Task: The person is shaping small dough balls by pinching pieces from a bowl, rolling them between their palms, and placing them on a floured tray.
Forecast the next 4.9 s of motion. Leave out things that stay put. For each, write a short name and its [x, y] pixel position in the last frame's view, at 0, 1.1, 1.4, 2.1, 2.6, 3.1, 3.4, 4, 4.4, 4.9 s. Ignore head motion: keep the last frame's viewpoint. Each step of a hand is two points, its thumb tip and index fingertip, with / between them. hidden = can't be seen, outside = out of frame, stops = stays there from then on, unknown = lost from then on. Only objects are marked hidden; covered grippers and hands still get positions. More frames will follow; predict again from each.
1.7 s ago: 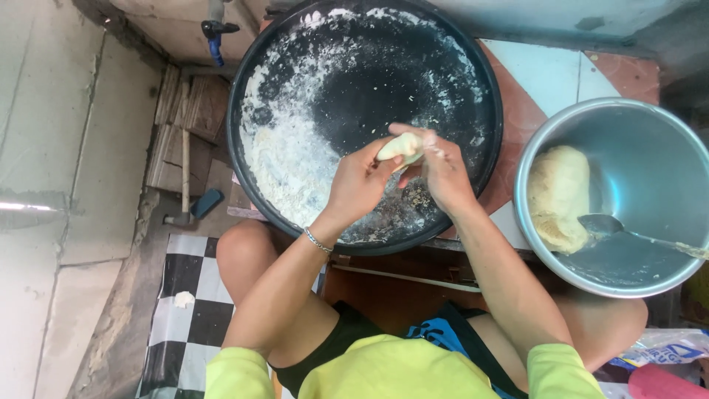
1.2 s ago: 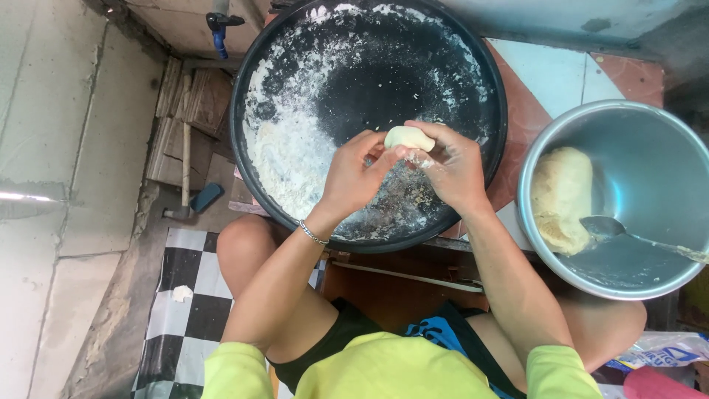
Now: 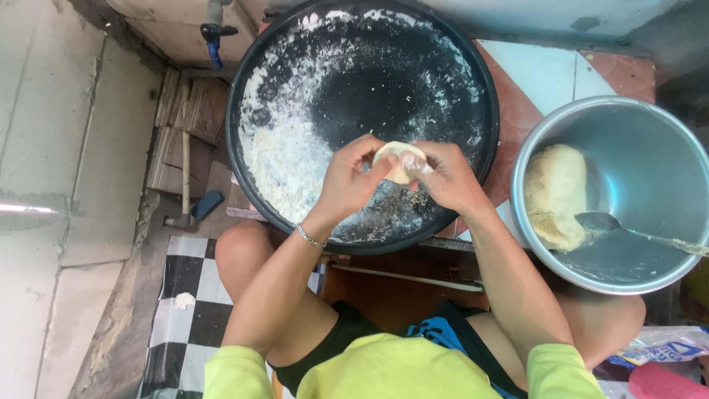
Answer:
small piece of dough: [400, 161] [403, 147] [408, 143] [392, 145] [391, 136] [384, 147] [375, 145] [391, 176] hidden hidden
left hand: [395, 153]/[395, 160] [385, 153]/[395, 139] [404, 157]/[391, 120] [383, 134]/[388, 129] [372, 134]/[374, 116] [366, 136]/[360, 112] [362, 132]/[376, 119] [359, 138]/[397, 125] [315, 127]/[377, 100] [317, 133]/[385, 108]
right hand: [404, 153]/[401, 162] [425, 129]/[395, 134] [418, 134]/[410, 122] [405, 153]/[405, 101] [387, 154]/[398, 124] [378, 165]/[390, 121] [382, 156]/[380, 132] [387, 172]/[377, 130] [358, 202]/[356, 152] [355, 230]/[334, 193]

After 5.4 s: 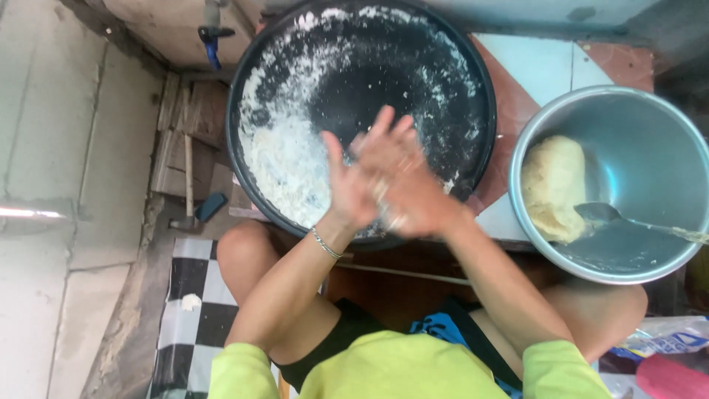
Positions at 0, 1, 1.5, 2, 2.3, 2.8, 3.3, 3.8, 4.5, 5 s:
small piece of dough: hidden [397, 186] [374, 153] [352, 167] [388, 162] [402, 166] [398, 167] [399, 173] [398, 171] [392, 185]
left hand: [319, 137]/[381, 113] [392, 145]/[428, 156] [370, 143]/[383, 137] [353, 137]/[360, 152] [347, 137]/[383, 142] [399, 160]/[399, 148] [400, 170]/[399, 159] [402, 173]/[401, 171] [394, 162]/[396, 172] [386, 151]/[393, 169]
right hand: [374, 207]/[342, 179] [385, 197]/[365, 156] [413, 153]/[423, 187] [402, 173]/[388, 179] [382, 170]/[384, 145] [393, 178]/[393, 156] [408, 158]/[402, 185] [409, 153]/[409, 186] [416, 147]/[403, 183] [399, 163]/[398, 184]

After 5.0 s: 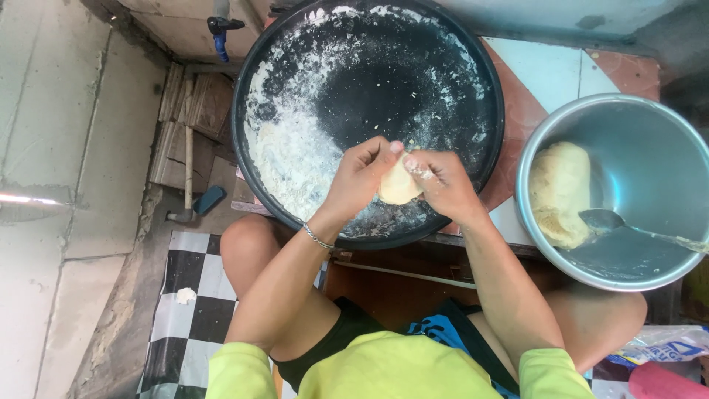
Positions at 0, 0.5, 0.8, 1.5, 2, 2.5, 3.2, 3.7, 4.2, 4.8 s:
small piece of dough: [400, 181] [411, 176] [405, 181] [407, 163] [411, 163] [410, 167] [413, 169] [406, 174] [408, 162] [408, 153]
left hand: [396, 145]/[402, 164] [414, 157]/[421, 169] [408, 154]/[412, 171] [401, 149]/[404, 156] [406, 150]/[407, 156] [406, 156]/[406, 168] [417, 173]/[412, 163] [411, 159]/[412, 160] [394, 140]/[398, 144] [404, 154]/[404, 149]
right hand: [408, 158]/[405, 180] [422, 144]/[419, 171] [425, 141]/[410, 165] [406, 166]/[408, 158] [415, 147]/[417, 168] [420, 143]/[418, 163] [430, 136]/[425, 152] [422, 140]/[412, 146] [419, 141]/[419, 144] [412, 150]/[413, 140]

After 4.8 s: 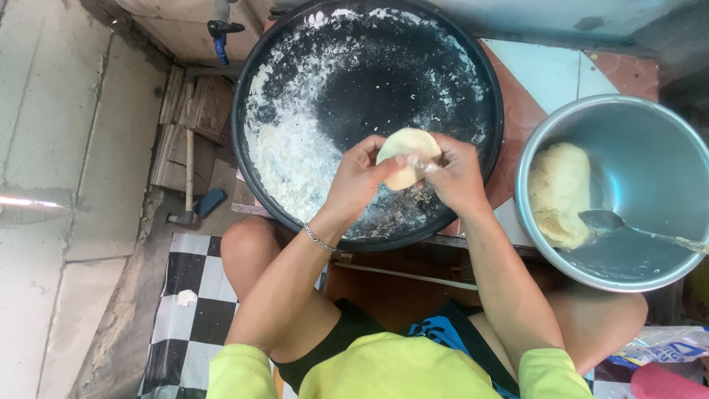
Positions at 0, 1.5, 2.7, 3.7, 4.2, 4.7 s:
small piece of dough: [407, 155] [406, 160] [411, 172] [394, 143] [397, 146] [392, 150]
left hand: [403, 157]/[402, 151] [404, 164]/[402, 156] [409, 163]/[410, 157] [390, 146]/[396, 125] [395, 152]/[392, 125] [389, 143]/[384, 123]
right hand: [411, 152]/[411, 142] [410, 150]/[408, 147] [417, 151]/[412, 143] [400, 166]/[401, 155] [400, 158]/[412, 140] [400, 154]/[414, 124]

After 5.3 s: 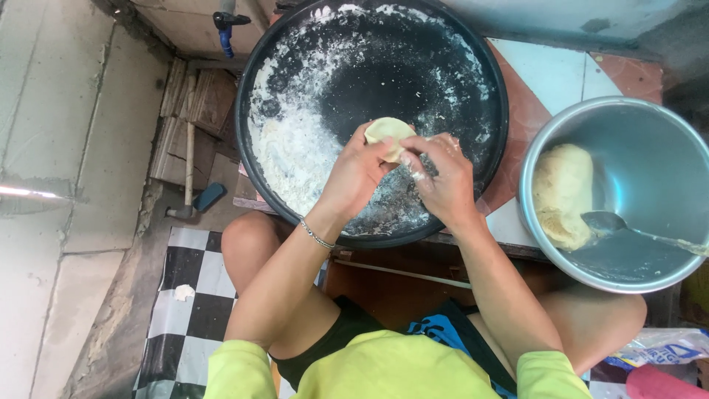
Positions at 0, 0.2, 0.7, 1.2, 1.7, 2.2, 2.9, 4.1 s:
small piece of dough: [389, 137] [397, 141] [409, 143] [405, 150] [414, 140] [406, 151] [406, 152] [403, 160]
left hand: [387, 141]/[389, 122] [405, 155]/[399, 123] [389, 137]/[397, 132] [407, 158]/[410, 128] [388, 134]/[405, 132] [407, 159]/[412, 135] [399, 150]/[410, 132] [408, 154]/[415, 137]
right hand: [404, 155]/[402, 144] [406, 149]/[422, 138] [411, 157]/[416, 147] [401, 165]/[437, 159] [415, 156]/[420, 153] [403, 163]/[434, 152] [401, 166]/[422, 156] [406, 163]/[429, 150]

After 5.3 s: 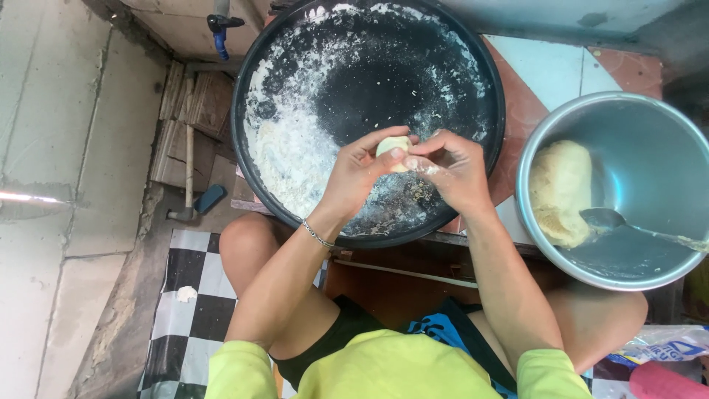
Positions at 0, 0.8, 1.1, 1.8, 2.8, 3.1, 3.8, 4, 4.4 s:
small piece of dough: [394, 153] hidden hidden hidden hidden hidden [372, 220] [405, 190] hidden
left hand: [403, 152]/[406, 125] [350, 133]/[378, 112] [339, 134]/[403, 119] [387, 144]/[399, 114] [330, 140]/[395, 106] [324, 142]/[389, 109] [324, 143]/[394, 106] [335, 141]/[414, 119] [339, 124]/[411, 98]
right hand: [408, 160]/[415, 147] [369, 170]/[362, 147] [367, 229]/[342, 193] [377, 205]/[364, 165] [358, 242]/[331, 209] [357, 218]/[338, 189] [351, 245]/[335, 211] [385, 202]/[376, 161] [386, 221]/[368, 183]

